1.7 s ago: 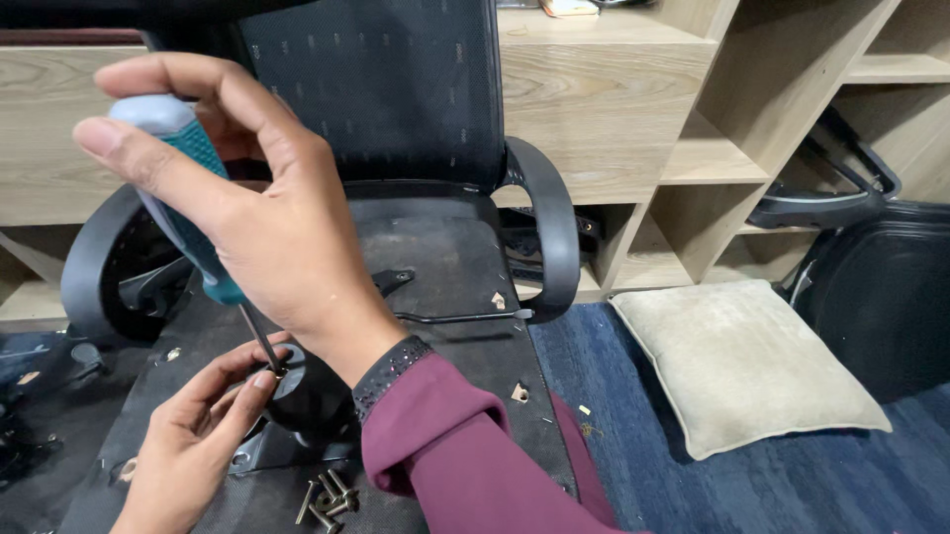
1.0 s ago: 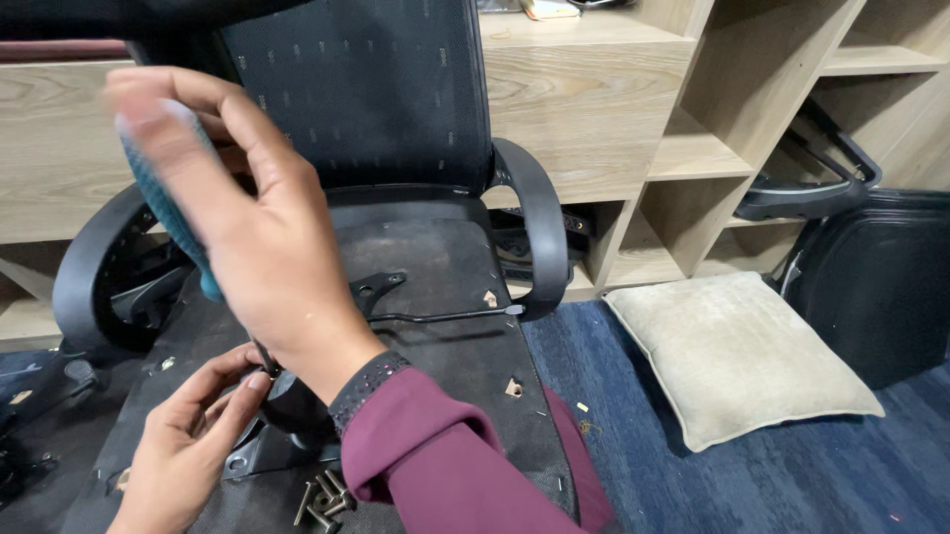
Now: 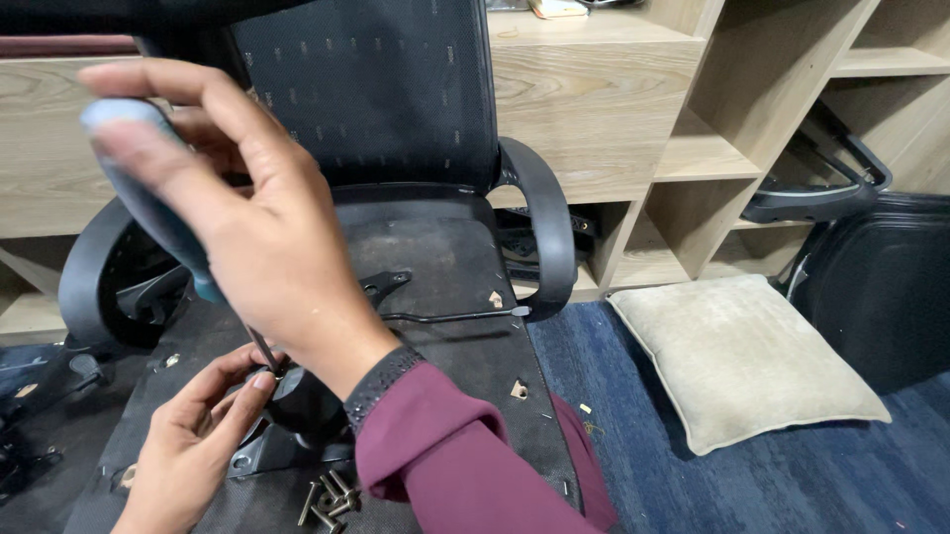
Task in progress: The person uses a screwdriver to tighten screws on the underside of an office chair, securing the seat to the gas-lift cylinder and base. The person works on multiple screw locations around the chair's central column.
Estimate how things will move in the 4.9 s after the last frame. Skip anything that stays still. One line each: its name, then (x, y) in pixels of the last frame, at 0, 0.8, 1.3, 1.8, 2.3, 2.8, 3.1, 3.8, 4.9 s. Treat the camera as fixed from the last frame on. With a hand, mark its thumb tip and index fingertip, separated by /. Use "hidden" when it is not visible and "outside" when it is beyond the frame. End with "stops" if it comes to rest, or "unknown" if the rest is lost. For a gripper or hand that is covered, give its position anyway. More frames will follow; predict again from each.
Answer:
teal and grey screwdriver: (181, 240) (179, 233) (193, 224) (195, 238) (191, 174) (168, 243) (190, 176) (184, 228) (167, 239)
right hand: (140, 172)/(138, 143) (135, 155)/(123, 121) (179, 146)/(151, 117) (157, 145)/(153, 117) (109, 161)/(134, 112) (105, 167)/(114, 120) (100, 156)/(113, 129) (172, 144)/(109, 127) (120, 153)/(108, 137)

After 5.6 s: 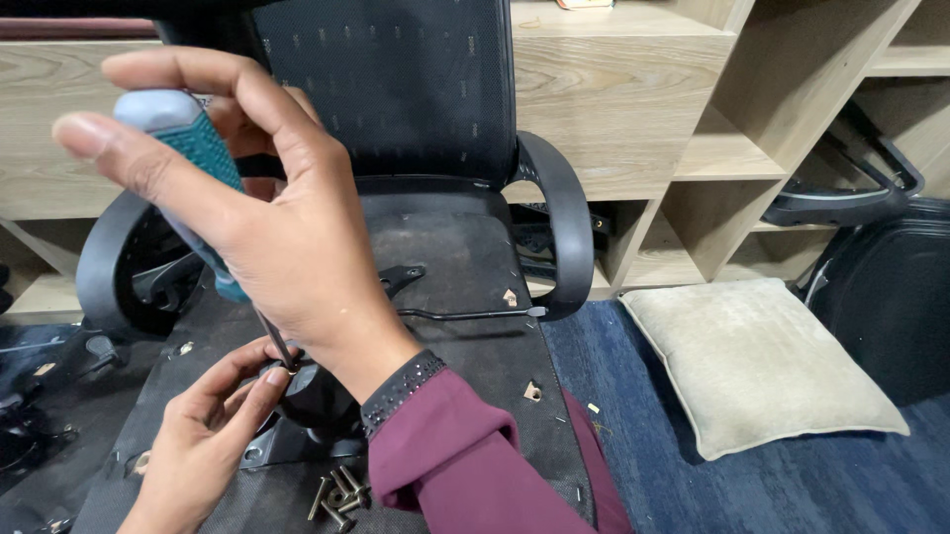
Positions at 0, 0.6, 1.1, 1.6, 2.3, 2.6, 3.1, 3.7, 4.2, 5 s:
teal and grey screwdriver: (208, 255) (198, 229) (211, 228) (223, 241) (208, 231) (207, 233) (212, 233) (201, 250) (174, 236) (184, 229)
right hand: (116, 156)/(143, 121) (178, 148)/(145, 116) (225, 134)/(168, 124) (195, 118)/(181, 115) (195, 114)/(152, 109) (159, 126)/(158, 115) (192, 108)/(138, 96) (126, 170)/(146, 137) (120, 174)/(128, 126) (138, 166)/(131, 126)

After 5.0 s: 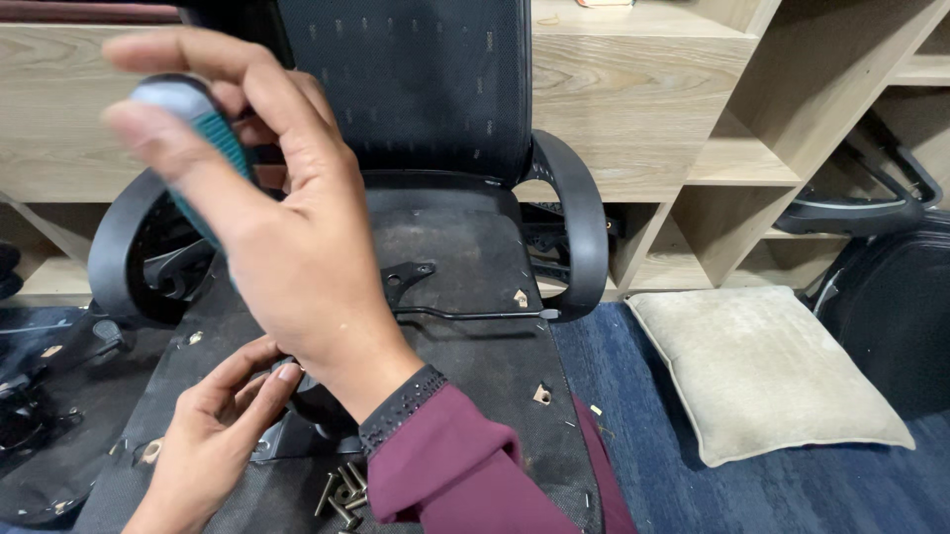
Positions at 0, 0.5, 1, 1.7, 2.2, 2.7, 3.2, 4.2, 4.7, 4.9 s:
teal and grey screwdriver: (202, 223) (225, 216) (211, 232) (220, 219) (230, 160) (232, 168) (219, 218) (215, 215) (237, 162) (222, 212)
right hand: (157, 156)/(150, 113) (227, 108)/(171, 93) (147, 111)/(154, 93) (201, 98)/(131, 90) (161, 139)/(154, 101) (121, 147)/(148, 100) (202, 127)/(180, 102) (172, 118)/(178, 93) (137, 157)/(175, 114) (228, 122)/(188, 99)

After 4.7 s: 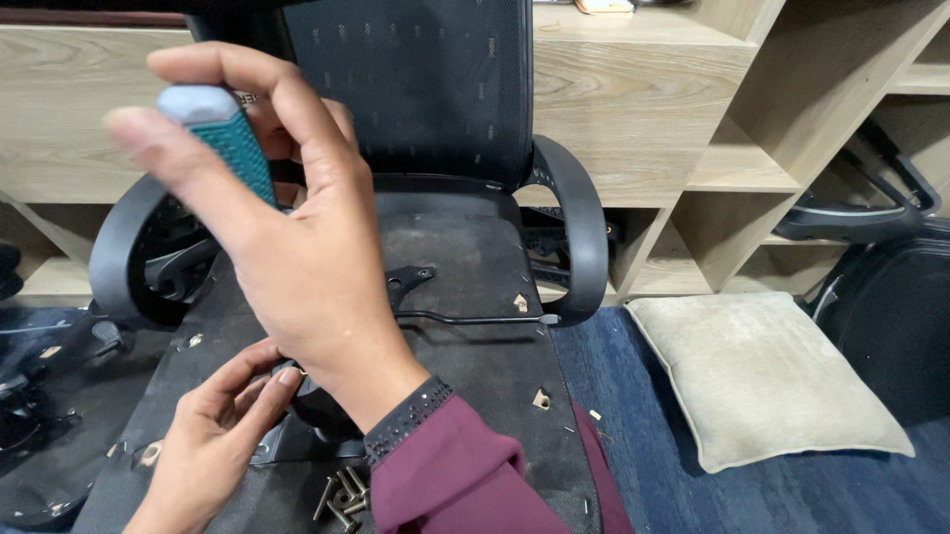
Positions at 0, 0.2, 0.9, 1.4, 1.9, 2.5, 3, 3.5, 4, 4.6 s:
teal and grey screwdriver: (245, 169) (231, 218) (256, 170) (215, 219) (239, 207) (274, 249) (273, 211) (252, 223) (241, 234) (257, 246)
left hand: (286, 387)/(290, 349) (286, 386)/(291, 348) (290, 385)/(297, 350) (289, 388)/(296, 352) (300, 378)/(296, 340) (330, 385)/(301, 324) (355, 388)/(312, 330) (351, 401)/(300, 340) (361, 402)/(284, 354) (350, 434)/(331, 342)
right hand: (149, 164)/(185, 121) (239, 131)/(199, 108) (149, 157)/(205, 100) (179, 142)/(175, 101) (213, 56)/(188, 31) (237, 115)/(220, 61) (223, 90)/(208, 38) (179, 81)/(191, 45) (187, 84)/(175, 49) (184, 111)/(185, 70)

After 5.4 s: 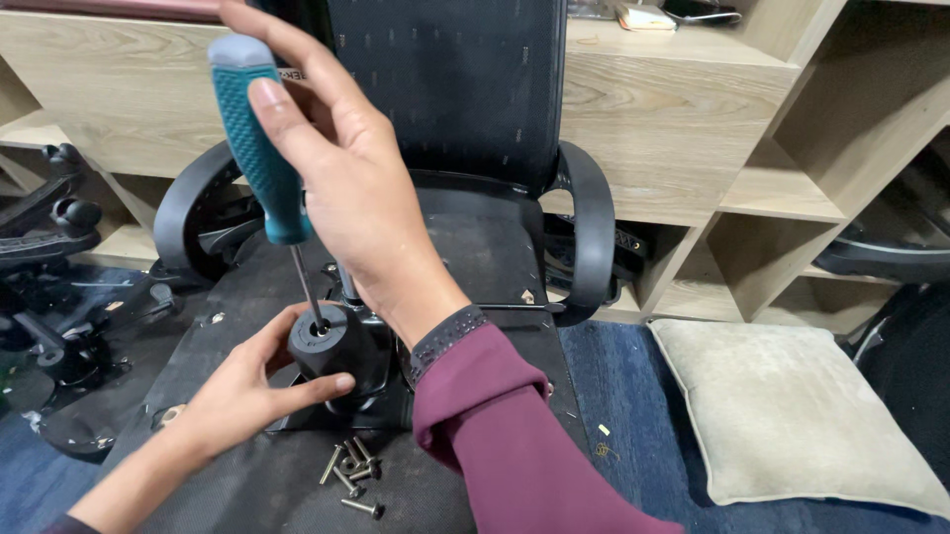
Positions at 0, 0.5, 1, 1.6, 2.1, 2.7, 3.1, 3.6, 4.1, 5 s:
teal and grey screwdriver: (276, 190) (273, 211) (283, 201) (285, 199) (279, 193) (308, 200) (294, 199) (296, 187) (291, 188) (285, 190)
left hand: (349, 387)/(339, 312) (354, 375)/(330, 332) (353, 376)/(332, 321) (336, 385)/(348, 321) (347, 385)/(335, 289) (362, 370)/(352, 326) (357, 376)/(359, 327) (349, 385)/(363, 332) (366, 364)/(323, 313) (368, 358)/(334, 324)
right hand: (259, 90)/(247, 32) (197, 125)/(238, 66) (222, 115)/(249, 41) (233, 124)/(278, 63) (287, 100)/(266, 47) (279, 89)/(304, 31) (231, 102)/(280, 59) (292, 82)/(260, 18) (272, 97)/(268, 42) (265, 80)/(258, 54)

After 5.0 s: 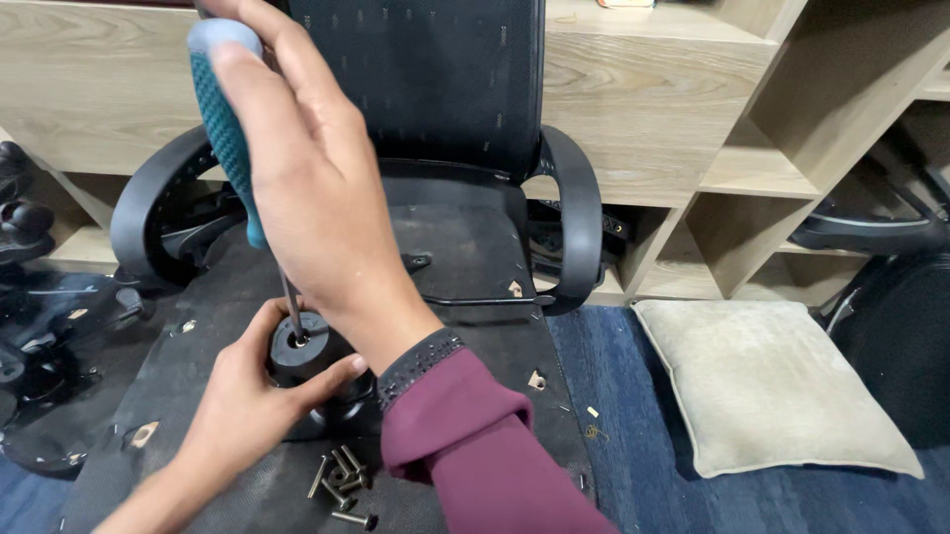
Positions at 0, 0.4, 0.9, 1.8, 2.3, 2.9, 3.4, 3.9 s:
teal and grey screwdriver: (243, 193) (271, 133) (271, 130) (246, 191) (244, 101) (251, 105) (271, 137) (289, 120)
left hand: (352, 365)/(313, 331) (352, 359)/(324, 321) (351, 367)/(330, 329) (346, 364)/(322, 325) (346, 365)/(330, 316) (347, 367)/(327, 312) (328, 369)/(317, 319) (283, 333)/(307, 315)
right hand: (209, 68)/(200, 37) (176, 103)/(224, 50) (157, 106)/(217, 74) (214, 79)/(200, 8) (179, 106)/(203, 79) (176, 113)/(198, 46) (183, 113)/(195, 42) (229, 120)/(237, 49)

